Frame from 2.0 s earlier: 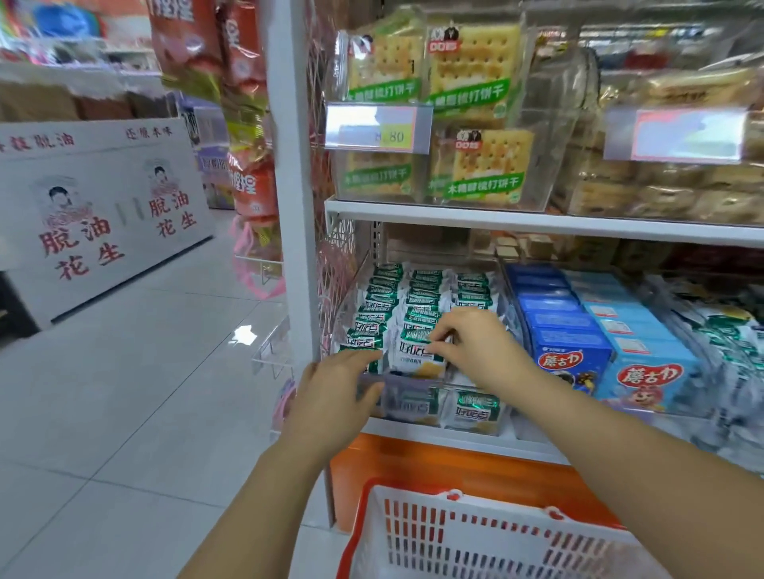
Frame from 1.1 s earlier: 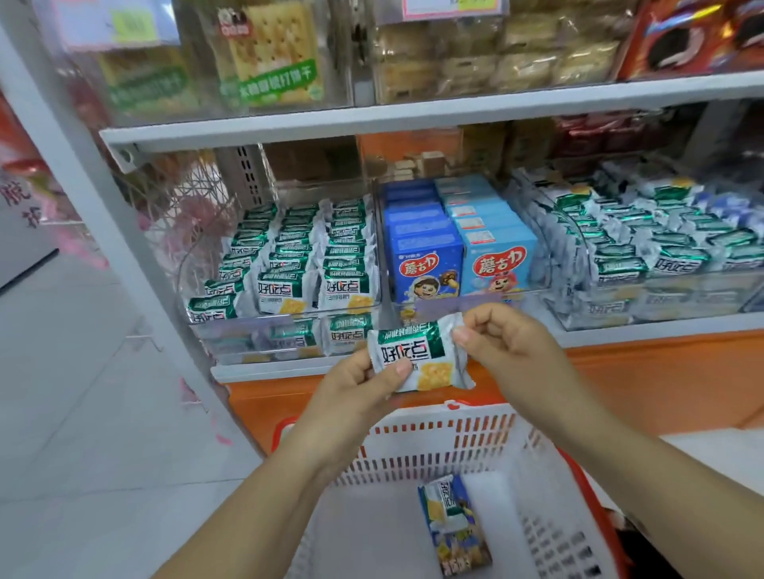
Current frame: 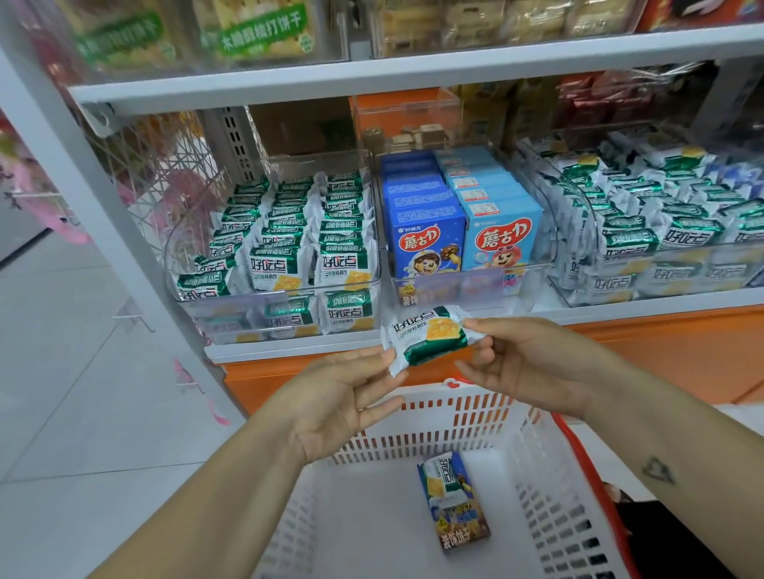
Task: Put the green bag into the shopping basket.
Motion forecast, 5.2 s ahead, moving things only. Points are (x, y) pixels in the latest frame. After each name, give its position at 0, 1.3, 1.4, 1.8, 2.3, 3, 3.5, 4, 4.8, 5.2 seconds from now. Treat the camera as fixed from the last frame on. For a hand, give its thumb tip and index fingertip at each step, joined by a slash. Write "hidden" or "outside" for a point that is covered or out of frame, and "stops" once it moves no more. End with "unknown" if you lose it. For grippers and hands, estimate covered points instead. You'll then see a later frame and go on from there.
green and white cracker packet: (430, 337) (416, 313) (415, 311) (404, 333) (324, 259) (330, 260) stops
green and white cracker packet: (277, 269) (277, 269) (277, 269) (277, 269) (277, 269) (274, 270) (249, 263) (268, 280) (289, 283) (298, 278)
left hand: (402, 360)/(407, 355) (405, 338)/(382, 302) (405, 337)/(380, 292) (390, 320)/(391, 304) (239, 285)/(231, 257) (240, 312)/(227, 276) (236, 264)/(222, 210) (254, 269)/(239, 256) (260, 291)/(264, 296) (261, 282)/(269, 290)
right hand: (458, 327)/(469, 329) (446, 331)/(453, 325) (445, 331)/(449, 325) (411, 353)/(389, 315) (325, 263)/(322, 236) (274, 272)/(273, 241) (257, 272)/(240, 231) (303, 250)/(307, 260) (321, 270)/(324, 280) (340, 263)/(347, 276)

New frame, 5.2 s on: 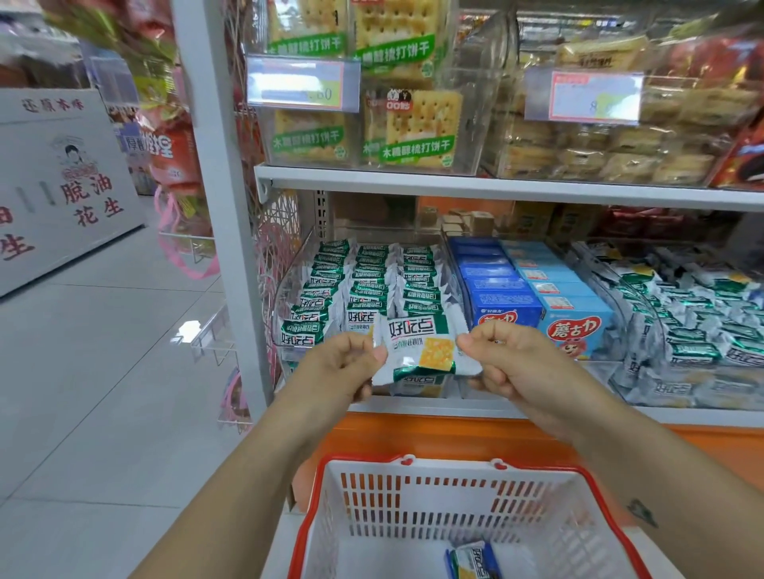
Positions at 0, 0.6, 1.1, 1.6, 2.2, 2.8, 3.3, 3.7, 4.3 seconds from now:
green and white cracker packet: (421, 346) (425, 352) (419, 356) (413, 328) (414, 231) (421, 238) stops
green and white cracker packet: (362, 319) (362, 319) (362, 319) (362, 319) (362, 319) (362, 319) (362, 319) (370, 300) (479, 384)
left hand: (383, 344)/(385, 351) (413, 355)/(387, 297) (402, 342)/(390, 315) (419, 331)/(411, 286) (420, 230)/(398, 226) (423, 238)/(418, 235) (376, 306)/(371, 292) (378, 303)/(361, 280) (482, 391)/(474, 362)
right hand: (454, 338)/(461, 351) (455, 347)/(464, 342) (434, 401)/(426, 355) (423, 331)/(417, 310) (460, 283)/(445, 268) (459, 281)/(444, 265) (452, 285)/(448, 265) (452, 285)/(451, 264) (512, 378)/(523, 385)

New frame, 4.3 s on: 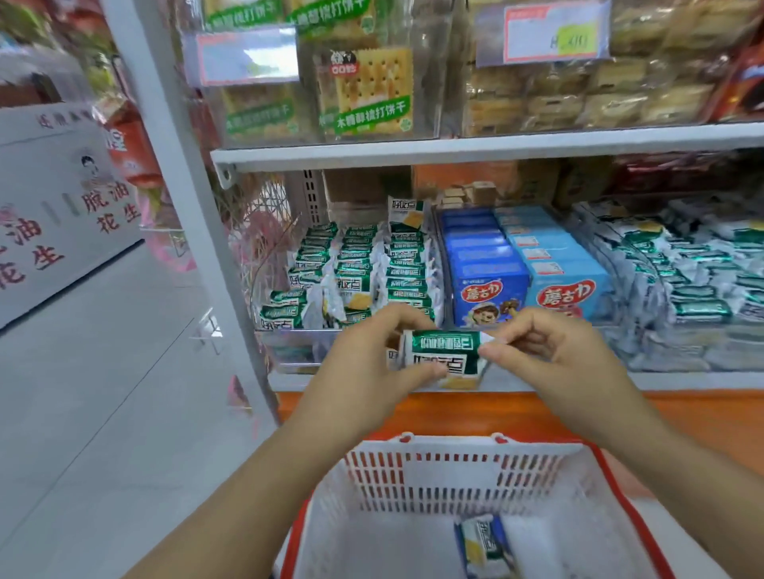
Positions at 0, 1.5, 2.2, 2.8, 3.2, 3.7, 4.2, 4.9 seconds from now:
green and white cracker packet: (444, 357) (473, 377) (474, 379) (466, 380) (436, 348) (398, 217) stops
left hand: (447, 364)/(437, 335) (442, 388)/(447, 379) (452, 375)/(436, 337) (440, 365)/(427, 338) (412, 332)/(421, 331) (268, 275)/(278, 256) (254, 283)/(263, 262) (253, 287)/(259, 270)
right hand: (475, 349)/(486, 355) (505, 376)/(513, 389) (497, 379)/(507, 376) (488, 379)/(490, 355) (448, 354)/(435, 321) (404, 221)/(416, 198) (409, 239)/(401, 236) (320, 277)/(318, 277)

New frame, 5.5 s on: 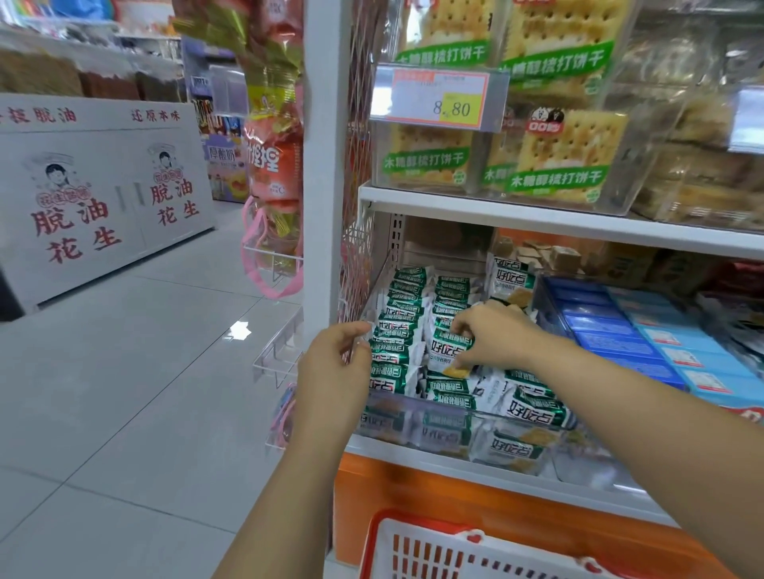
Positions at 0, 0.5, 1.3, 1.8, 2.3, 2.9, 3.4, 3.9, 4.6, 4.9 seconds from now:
green and white cracker packet: (449, 353) (477, 348) (466, 368) (481, 363) (468, 356) (477, 360) (488, 364) (496, 370) (504, 292) (512, 289)
left hand: (360, 339)/(372, 320) (450, 351)/(456, 334) (436, 340)/(430, 361) (452, 372)/(443, 361) (422, 361)/(437, 352) (459, 367)/(435, 358) (478, 364)/(443, 348) (461, 349)/(461, 369) (372, 333)/(378, 319) (367, 337)/(374, 320)
right hand: (447, 359)/(450, 330) (467, 371)/(459, 333) (505, 388)/(513, 393) (512, 357)/(519, 367) (521, 355)/(521, 363) (516, 379)/(528, 378) (531, 377)/(538, 362) (500, 386)/(496, 354) (517, 292)/(523, 256) (527, 312)/(499, 288)

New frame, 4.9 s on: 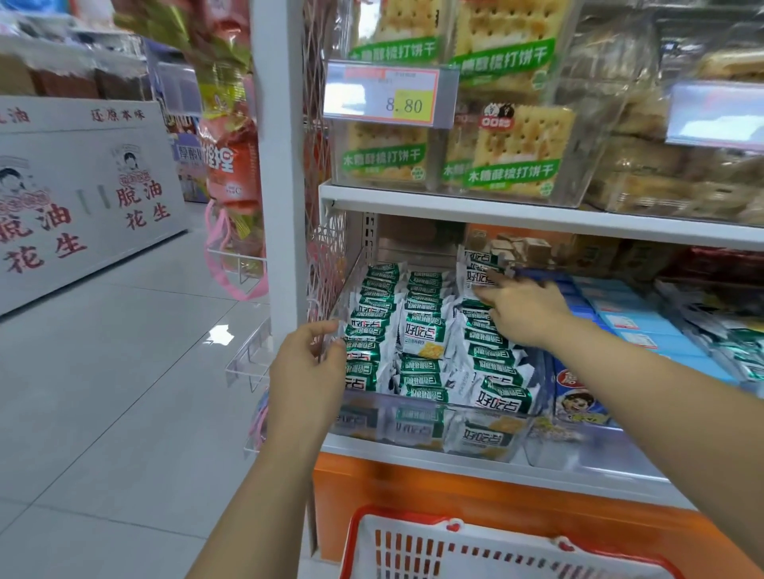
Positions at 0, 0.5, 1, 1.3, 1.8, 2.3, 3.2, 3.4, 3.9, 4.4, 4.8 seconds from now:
green and white cracker packet: (423, 335) (418, 335) (433, 294) (489, 389) (651, 484) (671, 512) (673, 509) (652, 496) (673, 534) (700, 506) (703, 515)
left hand: (336, 336)/(341, 318) (335, 335)/(338, 319) (350, 330)/(352, 305) (465, 377)/(459, 333) (557, 455)/(562, 434) (576, 459)/(565, 475) (559, 481)/(550, 462) (536, 464)/(533, 455) (560, 453)/(551, 444) (566, 464)/(578, 452) (559, 457)/(562, 433)
right hand: (496, 304)/(469, 282) (415, 337)/(414, 308) (426, 296)/(429, 268) (456, 393)/(447, 354) (650, 470)/(642, 466) (650, 494)/(628, 492) (642, 482)/(628, 479) (623, 466)/(635, 482) (614, 473)/(627, 467) (619, 477)/(650, 471) (621, 476)/(643, 450)

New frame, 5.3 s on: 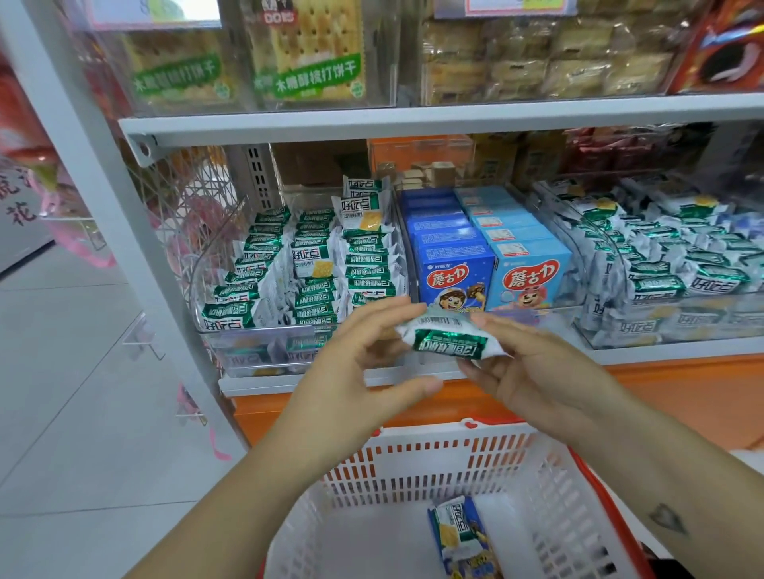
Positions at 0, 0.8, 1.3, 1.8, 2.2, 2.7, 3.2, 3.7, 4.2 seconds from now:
green and white cracker packet: (449, 335) (257, 317) (303, 220) (256, 215) (274, 207) stops
green and white cracker packet: (312, 258) (312, 258) (312, 258) (312, 258) (306, 258) (293, 228) (292, 257) (237, 251) (263, 275)
left hand: (444, 378)/(437, 312) (343, 293)/(326, 322) (218, 289)/(216, 269) (212, 293)/(209, 274) (210, 292)/(209, 274) (204, 268)/(197, 236) (242, 267)/(236, 270) (196, 258)/(186, 263) (204, 265)/(214, 278)
right hand: (467, 317)/(456, 316) (345, 342)/(348, 279) (358, 238)/(356, 204) (305, 228)/(304, 203) (298, 260)/(306, 244) (273, 239)/(284, 207) (279, 277)/(274, 251) (222, 269)/(238, 233) (249, 261)/(259, 258)

